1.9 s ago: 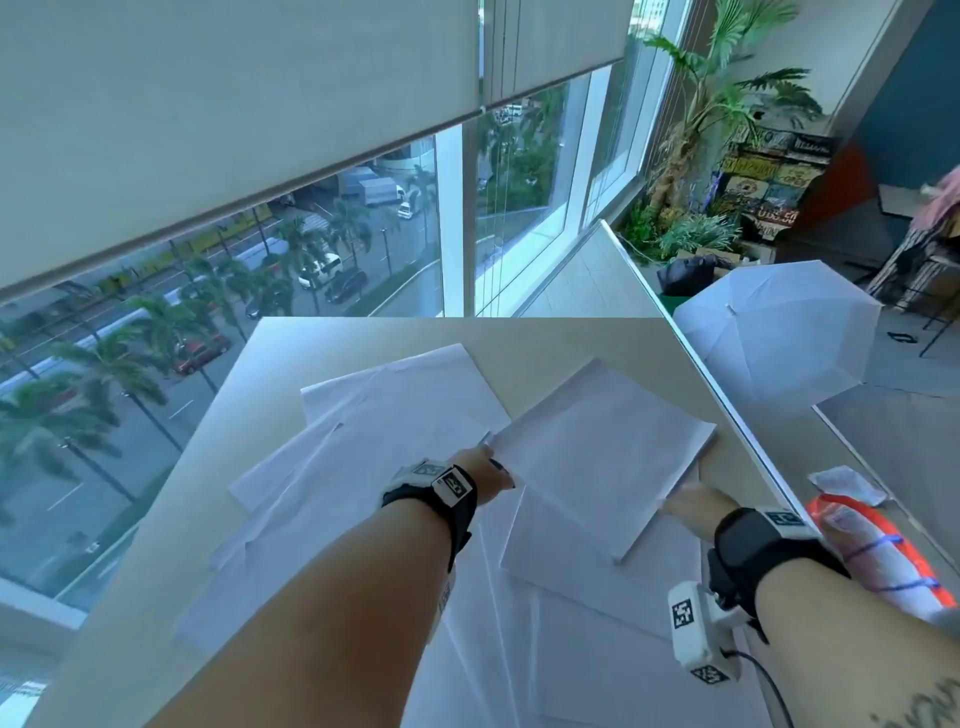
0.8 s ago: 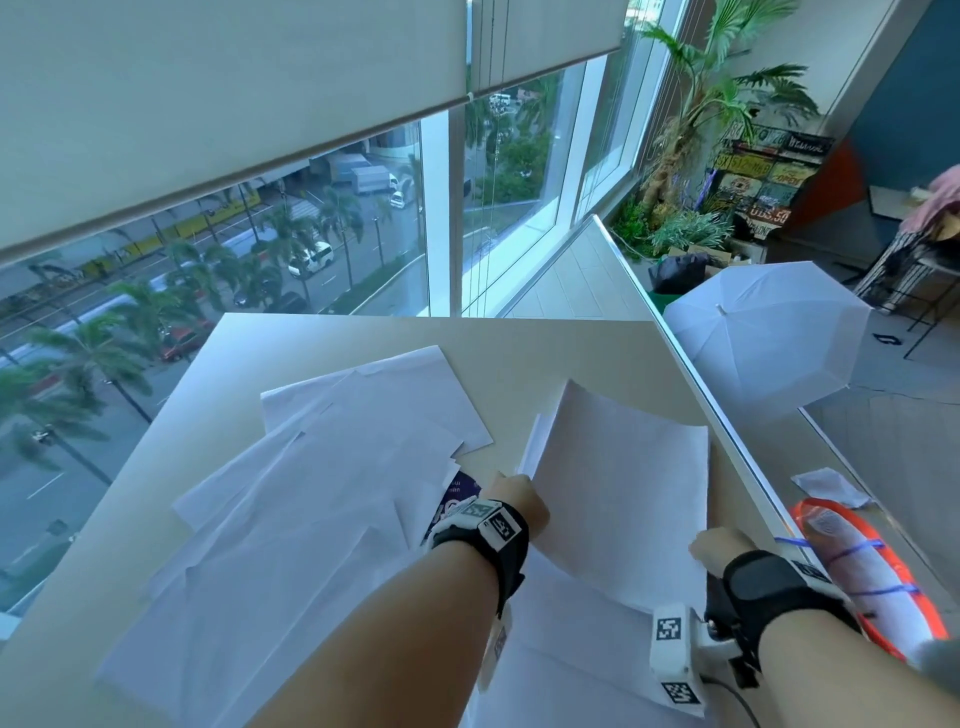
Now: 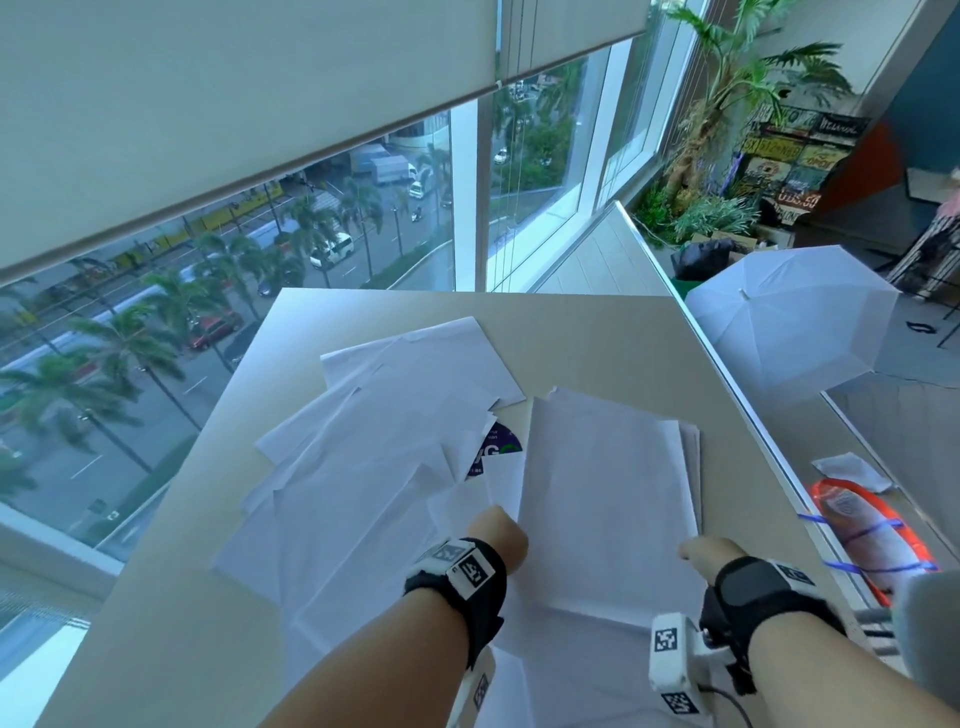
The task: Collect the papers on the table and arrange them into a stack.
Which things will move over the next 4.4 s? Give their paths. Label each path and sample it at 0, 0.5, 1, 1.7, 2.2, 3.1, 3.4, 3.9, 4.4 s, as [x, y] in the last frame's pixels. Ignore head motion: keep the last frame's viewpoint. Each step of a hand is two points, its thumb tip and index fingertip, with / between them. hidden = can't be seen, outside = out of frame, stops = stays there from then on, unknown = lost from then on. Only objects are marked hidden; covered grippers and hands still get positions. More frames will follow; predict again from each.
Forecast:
stack of white paper sheets: [607, 507] [602, 548] [578, 591] [520, 619] [509, 636] [474, 669] [460, 688] [446, 679] [414, 673]
left hand: [506, 536]/[504, 534] [516, 602]/[515, 610] [407, 622]/[385, 593] [356, 663]/[344, 660] [398, 695]/[387, 688] [378, 715]/[325, 680] [368, 706]/[314, 672] [364, 719]/[366, 703] [324, 718]/[313, 673]
right hand: [683, 551]/[702, 560] [704, 597]/[706, 582] [659, 584]/[695, 582] [619, 586]/[652, 594] [601, 625]/[623, 614] [573, 611]/[592, 574] [561, 618]/[601, 639] [550, 653]/[537, 640] [513, 610]/[547, 596]

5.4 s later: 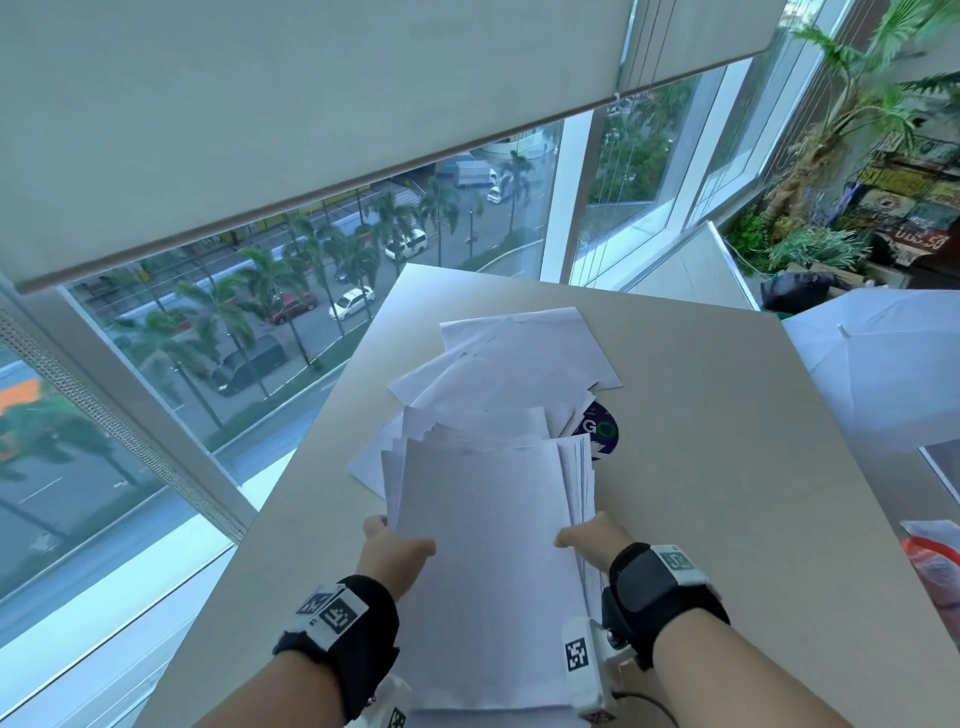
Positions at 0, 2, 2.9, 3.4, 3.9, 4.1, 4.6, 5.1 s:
stack of white paper sheets: [489, 563] [467, 453] [486, 539] [503, 516] [469, 465] [470, 467] [466, 461] [469, 477]
left hand: [427, 550]/[399, 536] [411, 455]/[391, 450] [428, 578]/[409, 571] [429, 567]/[437, 539] [380, 485]/[361, 467] [392, 483]/[365, 464] [411, 463]/[386, 463] [407, 497]/[397, 494]
right hand: [558, 542]/[591, 527] [535, 465]/[537, 465] unknown

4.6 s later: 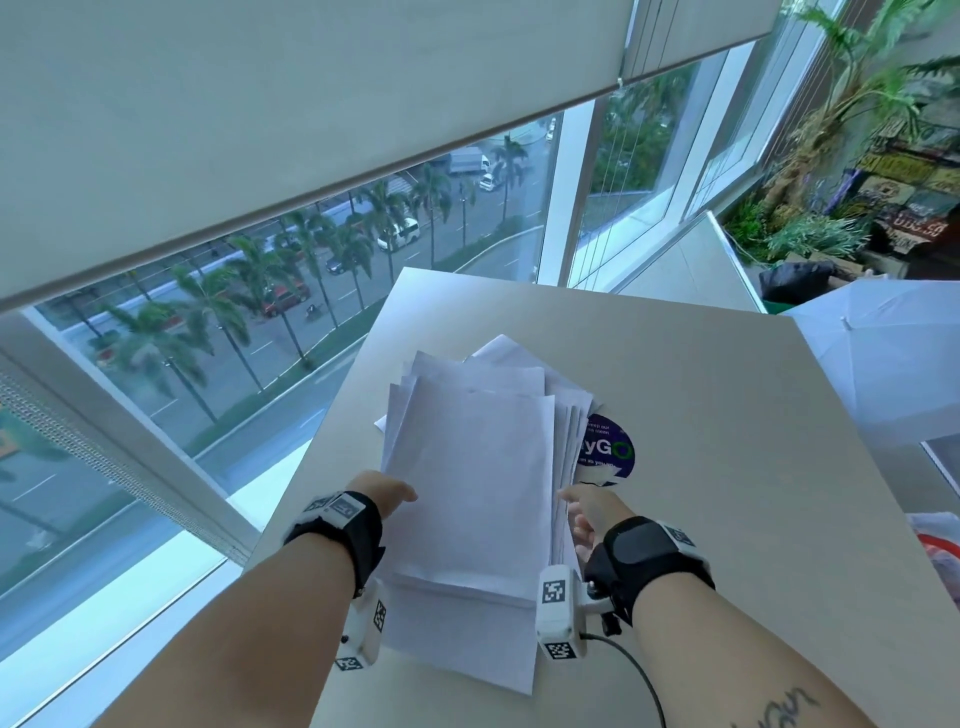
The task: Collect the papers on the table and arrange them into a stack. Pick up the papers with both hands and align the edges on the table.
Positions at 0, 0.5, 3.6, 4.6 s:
stack of white paper sheets: [474, 492] [479, 510] [485, 524] [546, 368]
left hand: [415, 495]/[388, 493] [412, 534]/[400, 527] [426, 546]/[421, 534] [447, 440]/[439, 425]
right hand: [558, 498]/[571, 507] [562, 504]/[569, 516] [544, 530]/[561, 520] [627, 455]/[628, 450]

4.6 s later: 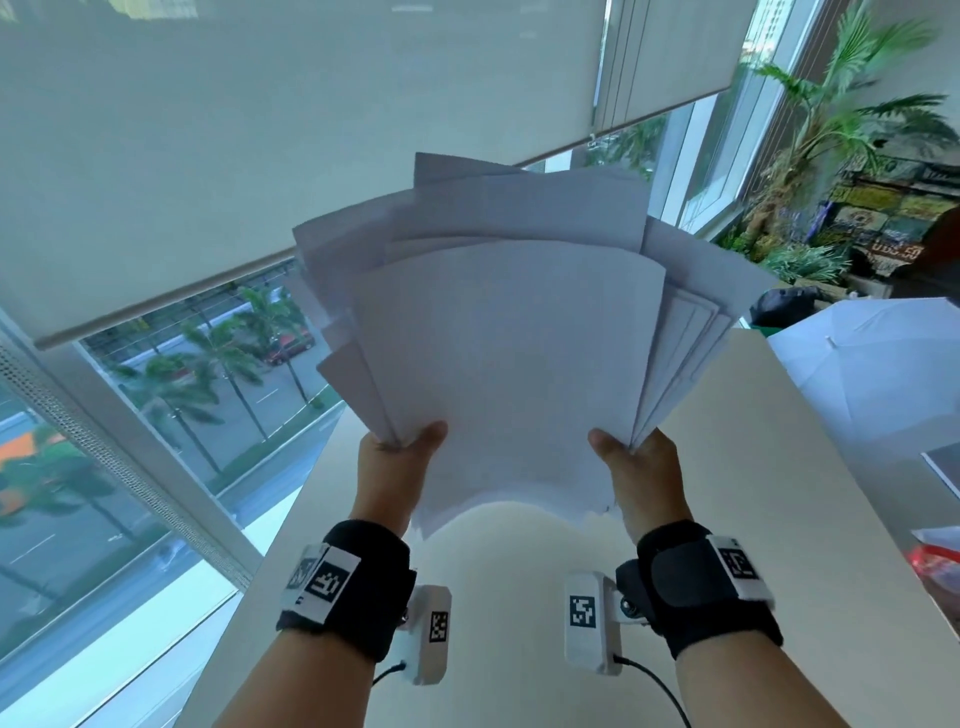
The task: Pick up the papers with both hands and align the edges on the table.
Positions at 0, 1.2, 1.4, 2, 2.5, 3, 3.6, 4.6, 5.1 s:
stack of white paper sheets: [518, 360] [520, 435] [521, 431] [526, 439] [531, 432] [531, 440] stops
left hand: [438, 425]/[431, 412] [461, 439]/[456, 399] [454, 421]/[458, 399] [471, 468]/[460, 428] [473, 480]/[470, 456] [478, 437]/[469, 412] [449, 335]/[435, 372] [478, 411]/[469, 376] [483, 414]/[479, 400]
right hand: [589, 430]/[590, 425] [581, 440]/[594, 396] [591, 431]/[590, 404] [571, 475]/[584, 439] [561, 491]/[567, 459] [591, 437]/[597, 404] [610, 406]/[601, 357] [602, 421]/[604, 383] [581, 431]/[586, 421]

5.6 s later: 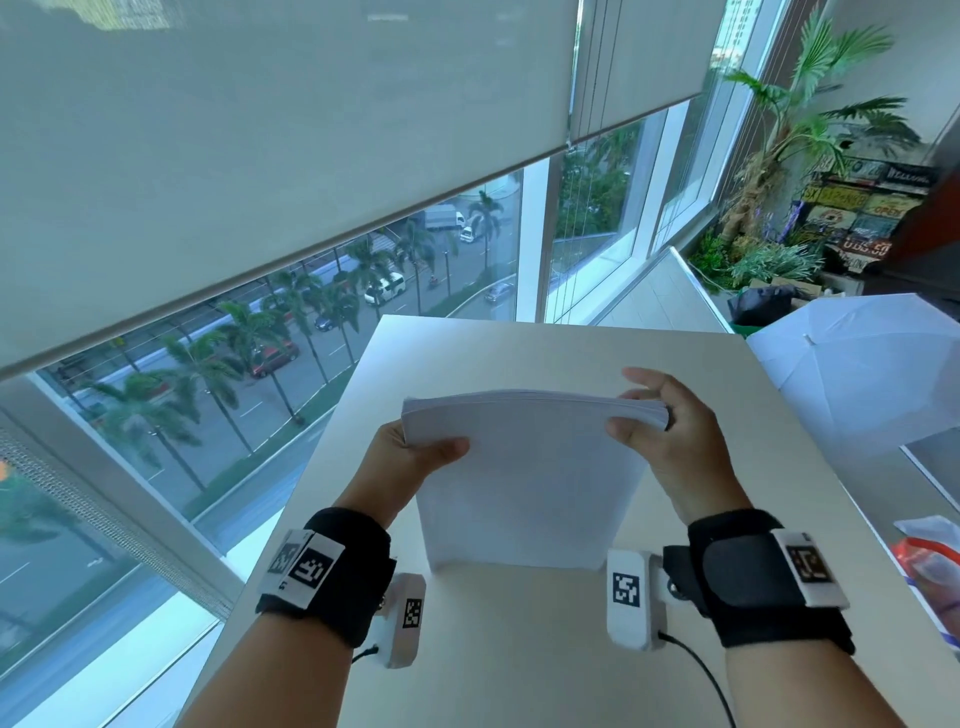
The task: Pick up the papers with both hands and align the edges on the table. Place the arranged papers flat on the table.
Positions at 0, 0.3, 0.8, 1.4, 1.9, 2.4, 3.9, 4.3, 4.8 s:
stack of white paper sheets: [525, 480] [513, 480] [516, 437] [559, 401] [549, 404] [536, 483] [527, 494] [527, 491] [533, 487]
left hand: [472, 446]/[467, 424] [465, 447]/[471, 430] [425, 439]/[354, 390] [435, 434]/[457, 404] [493, 459]/[495, 424] [468, 499]/[461, 485] [421, 485]/[419, 440] [428, 514]/[432, 492] [443, 529]/[441, 513]
right hand: [597, 426]/[610, 378] [540, 423]/[531, 370] [567, 395]/[563, 364] [659, 394]/[668, 376] [604, 450]/[610, 434] [590, 515]/[601, 499] [637, 471]/[656, 434] [642, 517]/[626, 513] [646, 524]/[644, 530]

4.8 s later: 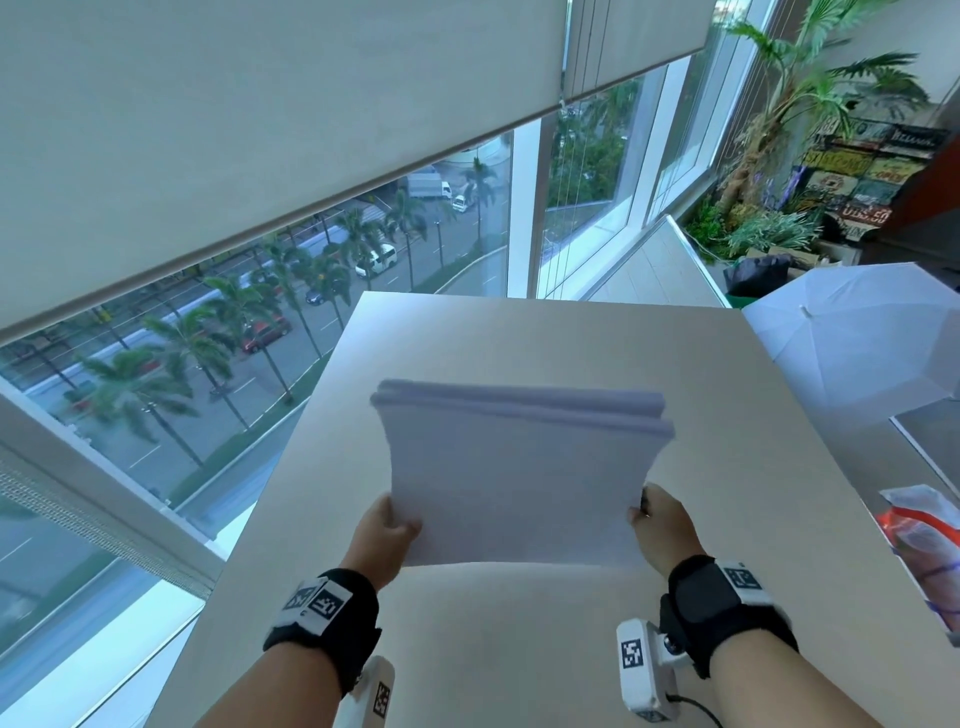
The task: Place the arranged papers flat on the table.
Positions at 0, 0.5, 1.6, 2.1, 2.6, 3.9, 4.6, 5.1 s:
stack of white paper sheets: [519, 477] [535, 493] [548, 423] [539, 473] [539, 473] [540, 490] [544, 475] [545, 478]
left hand: [423, 524]/[421, 508] [435, 522]/[439, 516] [457, 356]/[487, 345] [465, 421]/[454, 386] [468, 456]/[462, 418] [471, 538]/[478, 515] [479, 522]/[477, 495] [476, 535]/[464, 519]
right hand: [638, 514]/[636, 521] [650, 527]/[633, 525] [604, 408]/[627, 350] [597, 459]/[604, 437] [607, 470]/[613, 452] [626, 555]/[625, 533] [626, 536]/[634, 500] [629, 553]/[631, 527]

